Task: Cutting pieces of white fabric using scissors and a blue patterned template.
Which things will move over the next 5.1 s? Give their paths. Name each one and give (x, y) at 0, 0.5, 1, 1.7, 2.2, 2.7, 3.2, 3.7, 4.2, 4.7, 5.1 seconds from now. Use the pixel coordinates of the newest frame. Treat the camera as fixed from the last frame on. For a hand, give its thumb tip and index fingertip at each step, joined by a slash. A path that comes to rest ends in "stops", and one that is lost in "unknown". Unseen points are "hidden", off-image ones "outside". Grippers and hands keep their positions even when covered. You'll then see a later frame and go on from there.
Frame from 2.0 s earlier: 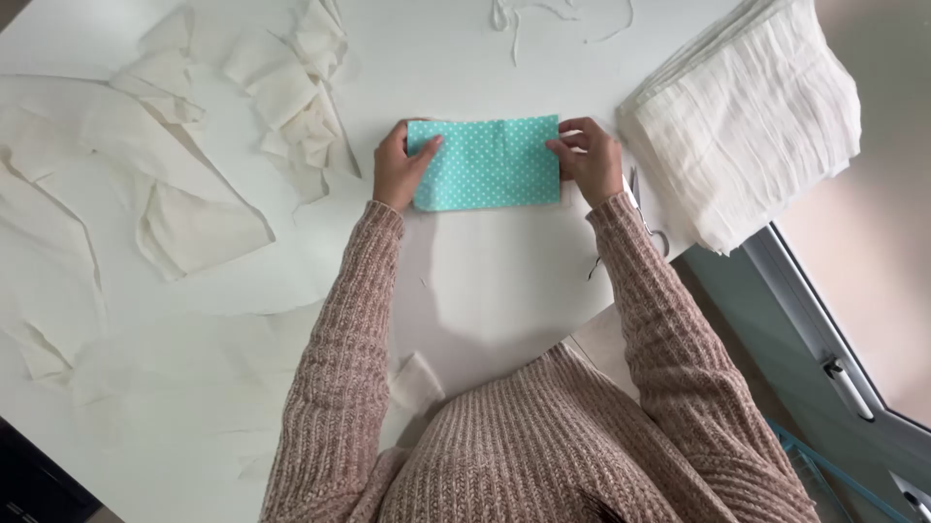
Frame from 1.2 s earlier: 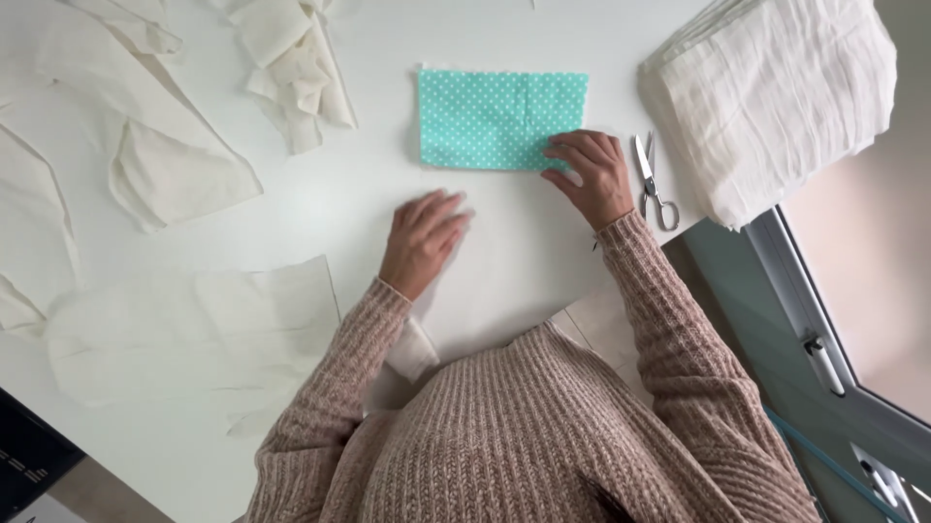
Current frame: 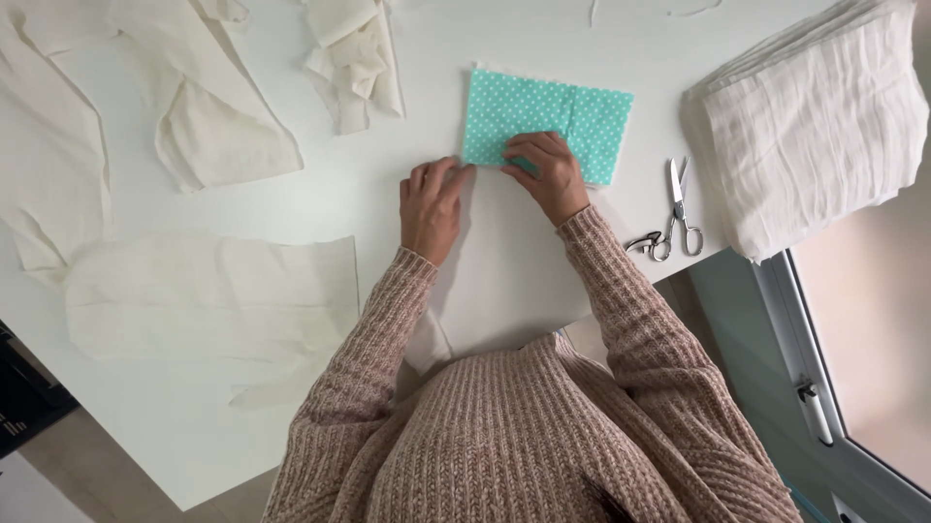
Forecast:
turquoise polka-dot fabric template: (547, 125) (551, 120) (696, 143) (546, 272) (389, 244) (427, 233) (452, 230) (445, 228) (475, 224) (487, 217) (447, 289)
long white fabric length: (207, 298) (207, 298) (207, 298) (160, 352) (223, 297) (151, 305) outside (142, 280) (179, 262) stops
left hand: (454, 191)/(472, 169) (453, 232)/(447, 225) (405, 187)/(415, 152) (469, 335)/(447, 285) (208, 286)/(147, 278) (141, 247)/(154, 222) outside outside (251, 221)/(217, 183) (381, 275)/(339, 209) (383, 282)/(377, 262)
right hand: (500, 165)/(506, 155) (520, 140)/(520, 135) (752, 158)/(737, 152) (562, 249)/(566, 234) (401, 273)/(390, 269) (432, 265)/(423, 261) (455, 261)/(444, 260) (469, 254)/(459, 231) (522, 202)/(545, 174) (533, 216)/(547, 202) (495, 265)/(519, 227)

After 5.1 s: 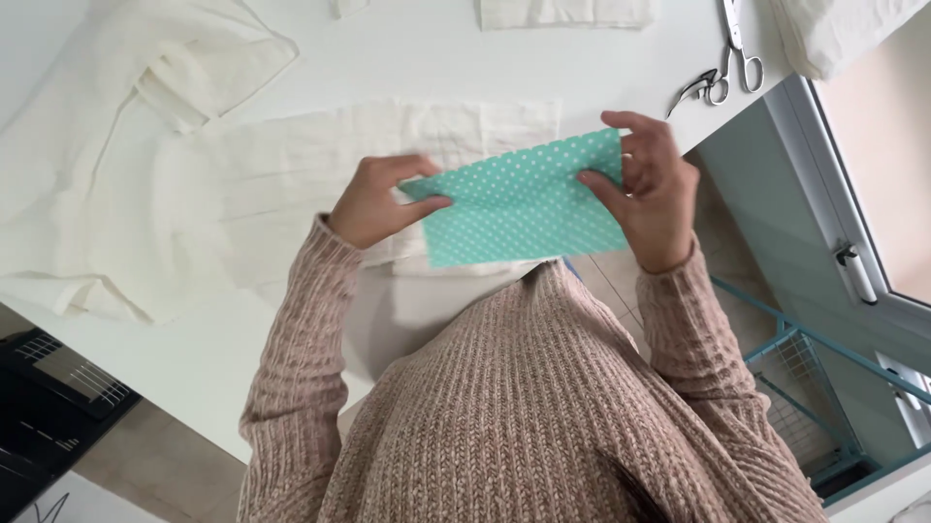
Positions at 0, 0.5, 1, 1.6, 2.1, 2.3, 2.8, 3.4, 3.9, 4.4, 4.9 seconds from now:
turquoise polka-dot fabric template: (521, 203) (474, 155) (473, 154) (475, 157) (473, 157) (472, 157) (479, 156) (485, 168) stops
metal scissors: (735, 46) (735, 46) (735, 46) (735, 46) (735, 46) (735, 46) (735, 46) (735, 46) (774, 55) (652, 188) (631, 224)
left hand: (449, 206)/(440, 185) (419, 156)/(405, 136) (420, 164)/(401, 141) (410, 163)/(387, 133) (408, 163)/(385, 126) (409, 161)/(386, 126) (421, 161)/(391, 125) (498, 169)/(491, 125) (478, 244)/(467, 219) (560, 268)/(563, 249) (558, 267)/(562, 247)
right hand: (581, 165)/(612, 112) (536, 153)/(572, 95) (534, 147)/(575, 92) (543, 167)/(571, 115) (542, 168)/(568, 113) (543, 167)/(570, 114) (542, 150)/(558, 117) (585, 115)/(607, 76) (768, 83)/(800, 59) (663, 187)/(638, 187) (644, 256)/(642, 239)

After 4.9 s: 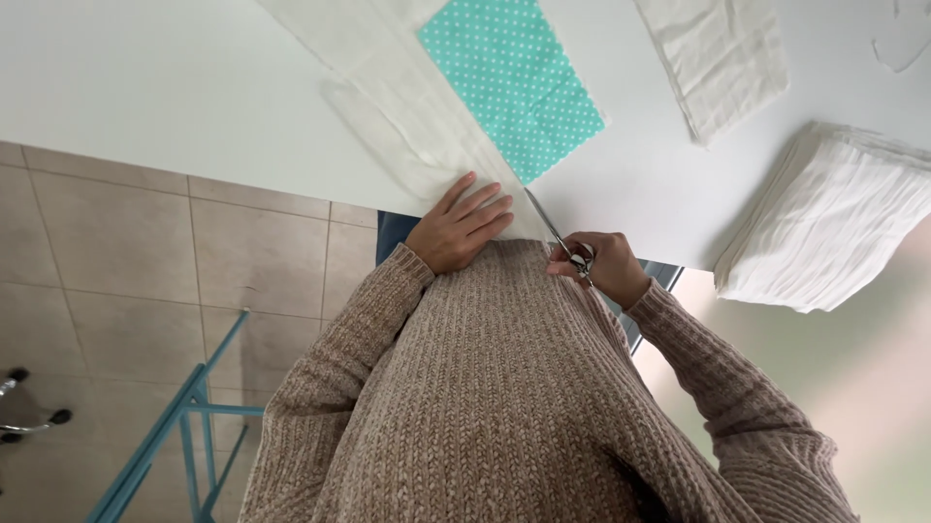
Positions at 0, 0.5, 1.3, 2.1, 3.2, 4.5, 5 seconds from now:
metal scissors: (560, 240) (560, 230) (561, 217) (553, 197) (542, 155) (522, 115) (513, 100)
left hand: (496, 226)/(515, 212) (499, 232)/(516, 214) (504, 231)/(522, 213) (507, 231)/(523, 216) (515, 229)/(528, 217) (517, 239)/(535, 224) (521, 238)/(535, 224)
right hand: (550, 271)/(557, 258) (548, 259)/(558, 252) (550, 250)/(562, 244) (543, 232)/(553, 225) (538, 195)/(547, 190) (516, 159)/(531, 154) (507, 142)/(525, 139)

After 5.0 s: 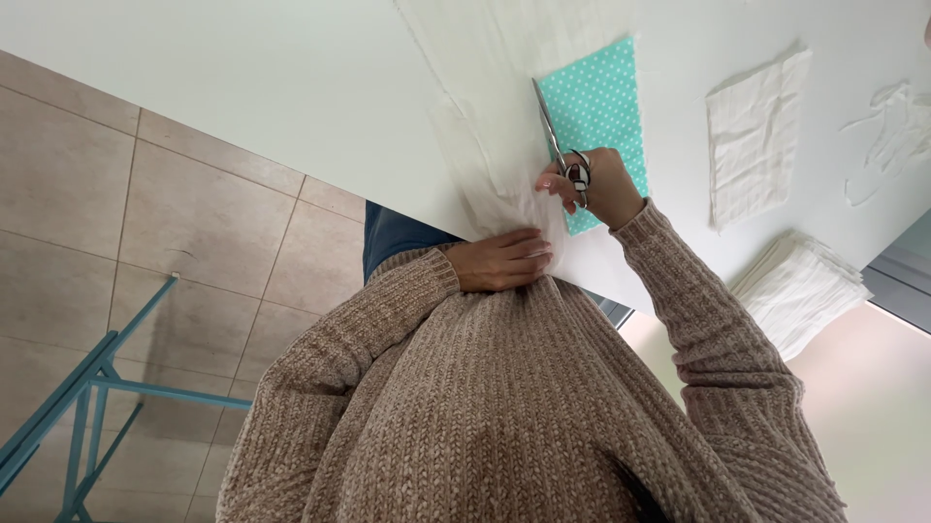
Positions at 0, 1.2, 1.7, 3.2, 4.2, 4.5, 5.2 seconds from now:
metal scissors: (559, 153) (568, 233) (521, 205) (545, 122) (566, 96) (574, 93) (588, 86)
long white fabric length: (487, 99) outside outside outside stops
left hand: (535, 275)/(547, 264) (366, 9)/(377, 0) (531, 9)/(570, 4) (513, 108)/(550, 71) (508, 100)/(545, 63) stops
right hand: (538, 186)/(553, 187) (540, 240)/(536, 238) (502, 203)/(500, 198) (535, 107)/(511, 126) (554, 82)/(529, 103) (567, 75)/(538, 94) (587, 63)/(552, 80)

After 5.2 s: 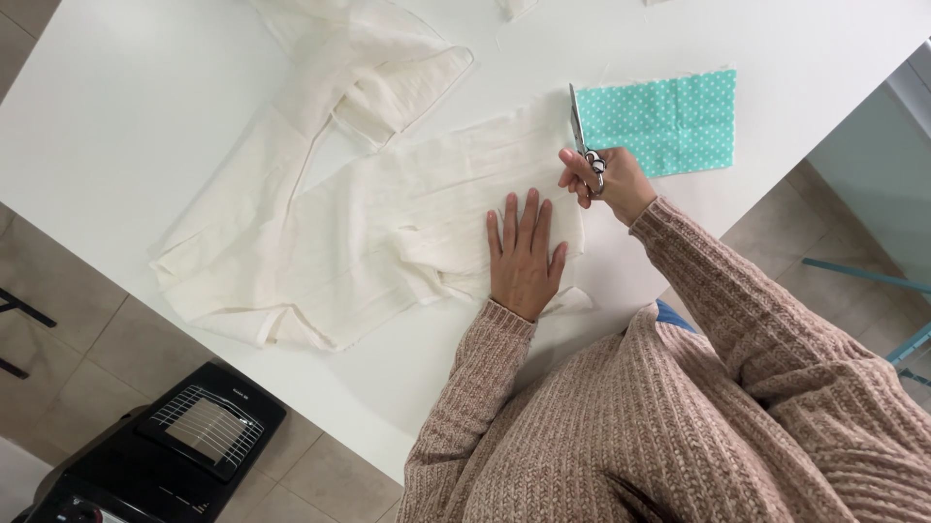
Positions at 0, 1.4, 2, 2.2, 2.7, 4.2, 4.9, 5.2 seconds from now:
turquoise polka-dot fabric template: (656, 126) (640, 128) (612, 118) (550, 128) stops
metal scissors: (583, 145) (708, 134) (572, 71) (655, 110) (600, 246) (583, 235) (575, 219) (573, 213)
white fabric rectangle: hidden (628, 125) (603, 118) (552, 123) stops
left hand: (566, 239)/(548, 200) (617, 189)/(609, 146) (700, 196)/(696, 155) (618, 219)/(604, 192) (551, 224)/(537, 217) (543, 217)/(547, 211) (549, 224)/(552, 219) (554, 224)/(555, 222)
right hand: (561, 149)/(566, 180) (688, 159)/(696, 125) (571, 107)/(574, 80) (634, 150)/(641, 146) (586, 265)/(602, 276) (571, 257)/(591, 267) (563, 238)/(585, 251) (561, 231)/(584, 245)

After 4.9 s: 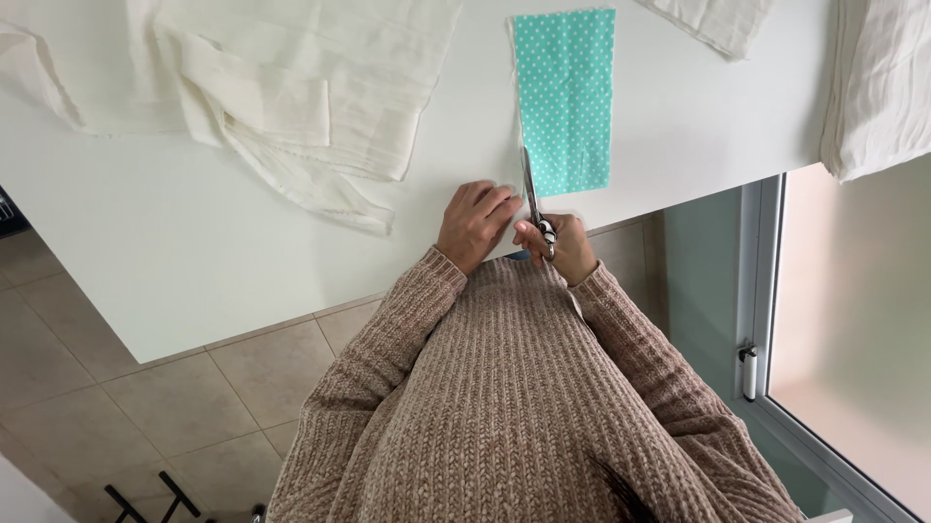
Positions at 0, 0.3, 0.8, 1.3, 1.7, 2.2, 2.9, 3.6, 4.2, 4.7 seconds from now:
metal scissors: (535, 211) (538, 204) (542, 191) (545, 183) (547, 173) (546, 164) (551, 146) (550, 123) (552, 109) (669, 172)
left hand: (513, 201)/(519, 199) (516, 204)/(520, 203) (518, 206)/(518, 206) (517, 211)/(519, 211) (523, 216)/(520, 216) (526, 219)/(521, 219) (533, 224)/(526, 225) (536, 227)/(530, 226) (539, 229)/(534, 228) (560, 208)/(564, 209)
right hand: (515, 221)/(524, 244) (518, 214)/(528, 238) (524, 205)/(531, 228) (524, 200)/(535, 221) (526, 191)/(536, 213) (525, 182)/(537, 203) (532, 163)/(542, 186) (531, 141)/(540, 166) (530, 126)/(539, 151) (626, 184)/(636, 180)

